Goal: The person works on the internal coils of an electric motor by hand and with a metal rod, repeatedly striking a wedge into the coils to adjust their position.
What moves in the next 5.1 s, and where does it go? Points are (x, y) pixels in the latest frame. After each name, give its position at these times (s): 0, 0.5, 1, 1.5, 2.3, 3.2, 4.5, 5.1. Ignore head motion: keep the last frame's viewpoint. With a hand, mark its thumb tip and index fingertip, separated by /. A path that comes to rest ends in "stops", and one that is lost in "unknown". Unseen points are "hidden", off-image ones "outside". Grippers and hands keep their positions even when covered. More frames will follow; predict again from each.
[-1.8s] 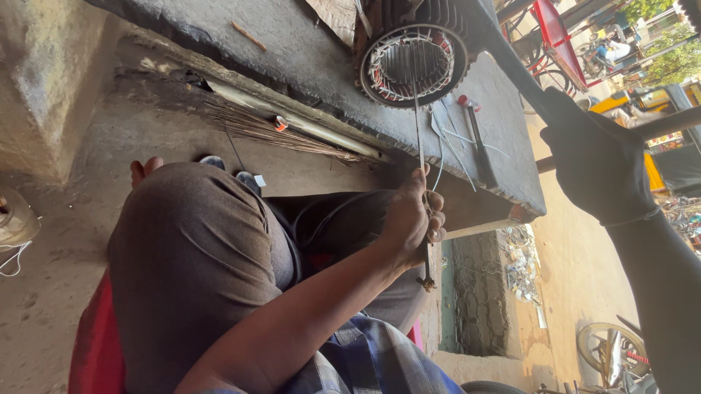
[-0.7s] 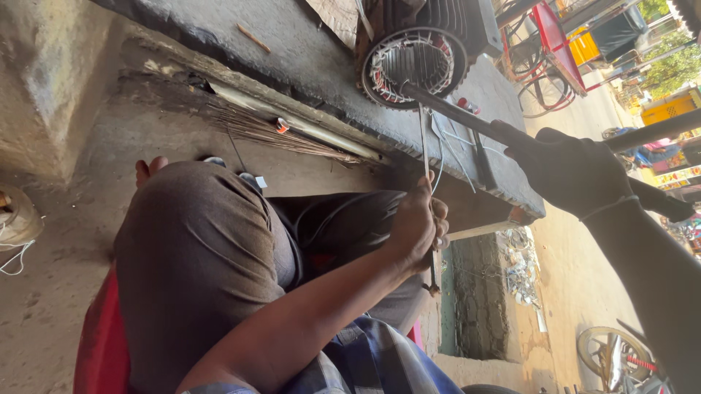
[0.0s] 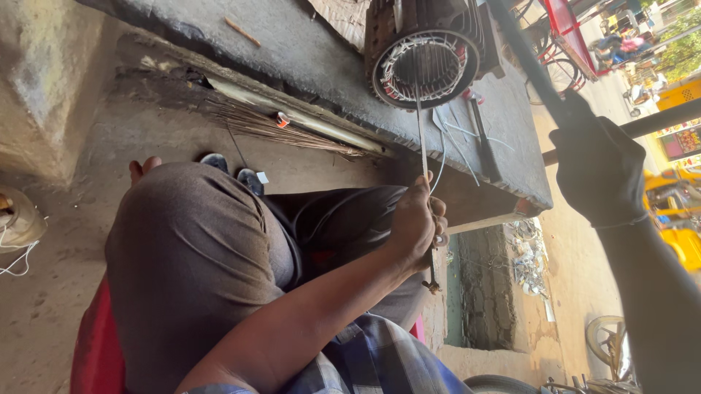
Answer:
flat saw blade with yellow paint: (425, 177) (416, 186) (424, 185) (424, 184) (438, 182) (434, 183) (432, 197) (437, 183)
steel rod with socket end: (559, 109) (540, 111) (525, 120) (537, 143) (516, 159) (531, 171) (518, 182) (518, 169)
left hand: (422, 181)/(437, 183) (413, 182)/(425, 178) (423, 181)/(432, 180) (427, 185)/(436, 184) (429, 189)/(442, 182) (432, 190)/(447, 194) (425, 196)/(436, 211) (432, 188)/(442, 198)
right hand: (574, 142)/(561, 112) (539, 114)/(533, 101) (521, 128)/(525, 110) (529, 178)/(528, 161) (523, 191)/(517, 153) (532, 190)/(517, 158) (514, 194)/(506, 163) (521, 198)/(512, 159)

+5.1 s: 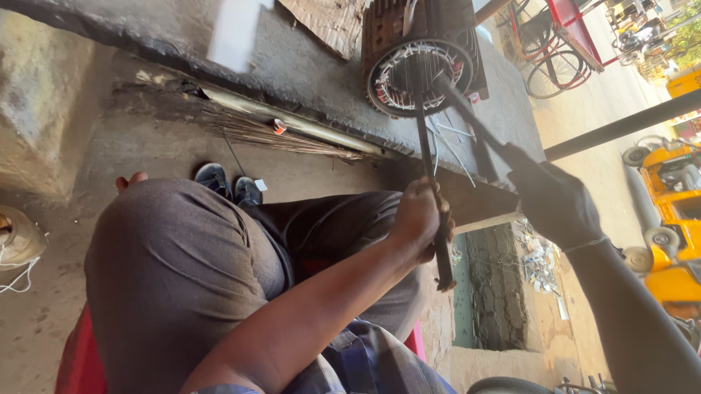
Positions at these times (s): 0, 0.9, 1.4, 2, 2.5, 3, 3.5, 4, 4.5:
flat saw blade with yellow paint: (429, 177) (434, 168) (434, 167) (431, 184) (426, 186) (425, 184) (411, 212) (401, 256) (424, 252)
steel rod with socket end: (513, 159) (549, 118) (537, 117) (538, 157) (532, 154) (479, 149) (432, 181) (416, 240) (429, 239)
left hand: (424, 182)/(436, 192) (430, 177)/(442, 189) (429, 176)/(444, 182) (428, 186)/(439, 190) (423, 188)/(436, 203) (422, 190)/(435, 204) (415, 293)/(415, 281) outside outside
right hand: (517, 188)/(505, 148) (553, 145)/(550, 120) (542, 153)/(531, 138) (523, 180)/(509, 141) (520, 175)/(510, 127) (493, 180)/(491, 154) (421, 222)/(407, 208) (412, 259)/(399, 223) (432, 260)/(412, 230)

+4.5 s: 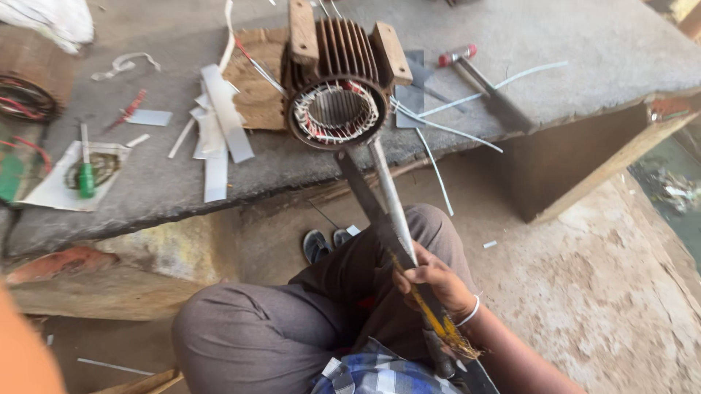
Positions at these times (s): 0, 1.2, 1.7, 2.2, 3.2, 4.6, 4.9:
brown finned motor stator with coils: (337, 88) (294, 68) (299, 105) (349, 89) (344, 90) (314, 96) (318, 94)
flat saw blade with yellow paint: (407, 268) (454, 216) (453, 204) (451, 227) (445, 266) (450, 251) (453, 251)
steel rod with socket end: (409, 252) (459, 216) (464, 197) (462, 227) (447, 243) (457, 230) (464, 222)
left hand: (88, 138)/(85, 133) (240, 49)/(248, 60) (283, 50)/(282, 60) (333, 16)/(322, 20) (112, 162)/(96, 163) (295, 118)/(256, 66) (334, 176)/(319, 155)
right hand: (412, 274)/(393, 250) (471, 241)/(445, 229) (470, 240)/(446, 227) (468, 260)/(444, 245) (453, 235)/(434, 253) (462, 223)/(440, 236) (462, 218)/(444, 227)

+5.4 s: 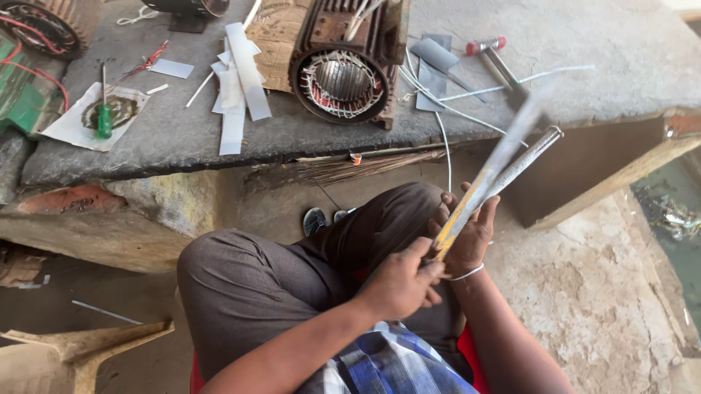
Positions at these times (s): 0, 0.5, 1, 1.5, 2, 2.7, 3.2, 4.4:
flat saw blade with yellow paint: (466, 210) (291, 225) (333, 191) (350, 178) (347, 177) (345, 162) (340, 174) (345, 183)
steel rod with socket end: (487, 195) (470, 191) (533, 155) (445, 178) (445, 166) (439, 154) (429, 152) (435, 180)
left hand: (440, 265)/(440, 258) (248, 328)/(250, 317) (323, 224)/(337, 233) (349, 202)/(365, 212) (348, 199)/(365, 208) (340, 190)/(363, 197) (332, 193)/(352, 201) (334, 193)/(349, 209)
right hand: (499, 201)/(463, 189) (489, 182)/(461, 178) (532, 176)/(494, 153) (451, 204)/(456, 174) (448, 184)/(451, 157) (450, 171)/(436, 155) (432, 167)/(418, 132) (437, 197)/(435, 163)

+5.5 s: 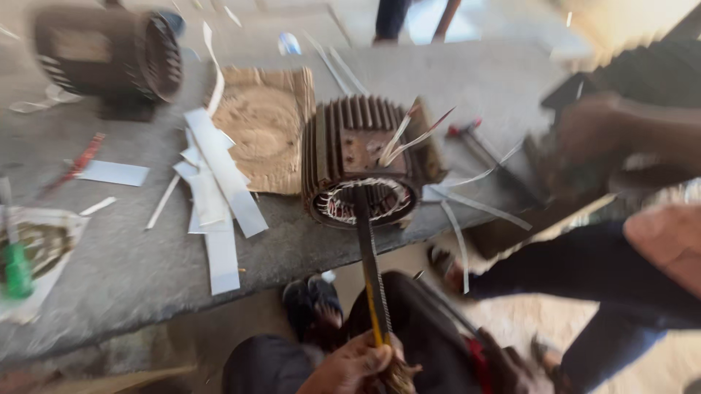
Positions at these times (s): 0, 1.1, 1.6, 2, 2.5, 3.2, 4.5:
flat saw blade with yellow paint: (375, 295) (355, 285) (360, 304) (359, 297) (357, 296) (354, 307) (369, 309)
steel rod with socket end: (473, 334) (440, 328) (473, 337) (493, 312) (466, 263) (467, 278) (445, 264)
left hand: (386, 342)/(397, 349) (357, 310)/(369, 309) (355, 345)/(361, 351) (360, 324)/(375, 332) (352, 312)/(373, 330) (348, 318)/(360, 340) (358, 304)/(373, 333)
right hand: (489, 351)/(487, 323) (469, 352)/(471, 329) (472, 355)/(480, 333) (491, 335)/(501, 309) (468, 284)/(463, 244) (450, 287)/(435, 249) (448, 287)/(435, 248)

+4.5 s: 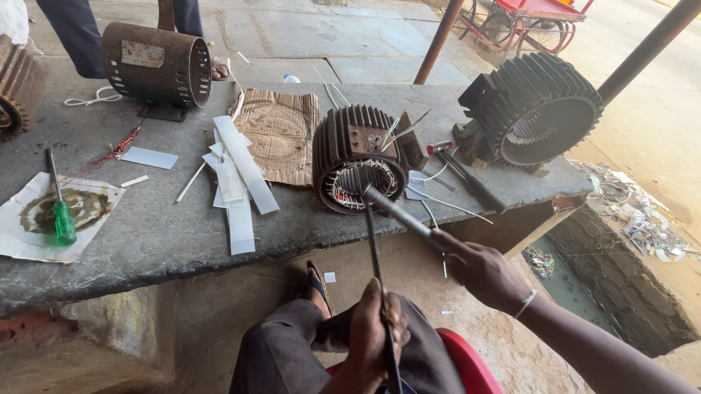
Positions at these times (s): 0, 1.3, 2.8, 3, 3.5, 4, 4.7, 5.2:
flat saw blade with yellow paint: (380, 285) (386, 275) (384, 282) (384, 278) (394, 276) (395, 283) (394, 282) (381, 278)
steel rod with socket end: (444, 243) (448, 239) (456, 229) (450, 249) (460, 233) (454, 234) (460, 221) (460, 216)
left hand: (370, 282)/(386, 304) (378, 279)/(399, 300) (376, 283)/(390, 292) (376, 272)/(389, 283) (392, 280)/(405, 295) (383, 274)/(404, 302) (386, 283)/(399, 299) (380, 283)/(392, 291)
right hand: (446, 262)/(435, 230) (454, 256)/(436, 224) (461, 249)/(451, 216) (451, 260)/(435, 229) (467, 251)/(455, 217) (464, 249)/(444, 223) (468, 244)/(455, 211) (472, 238)/(460, 203)

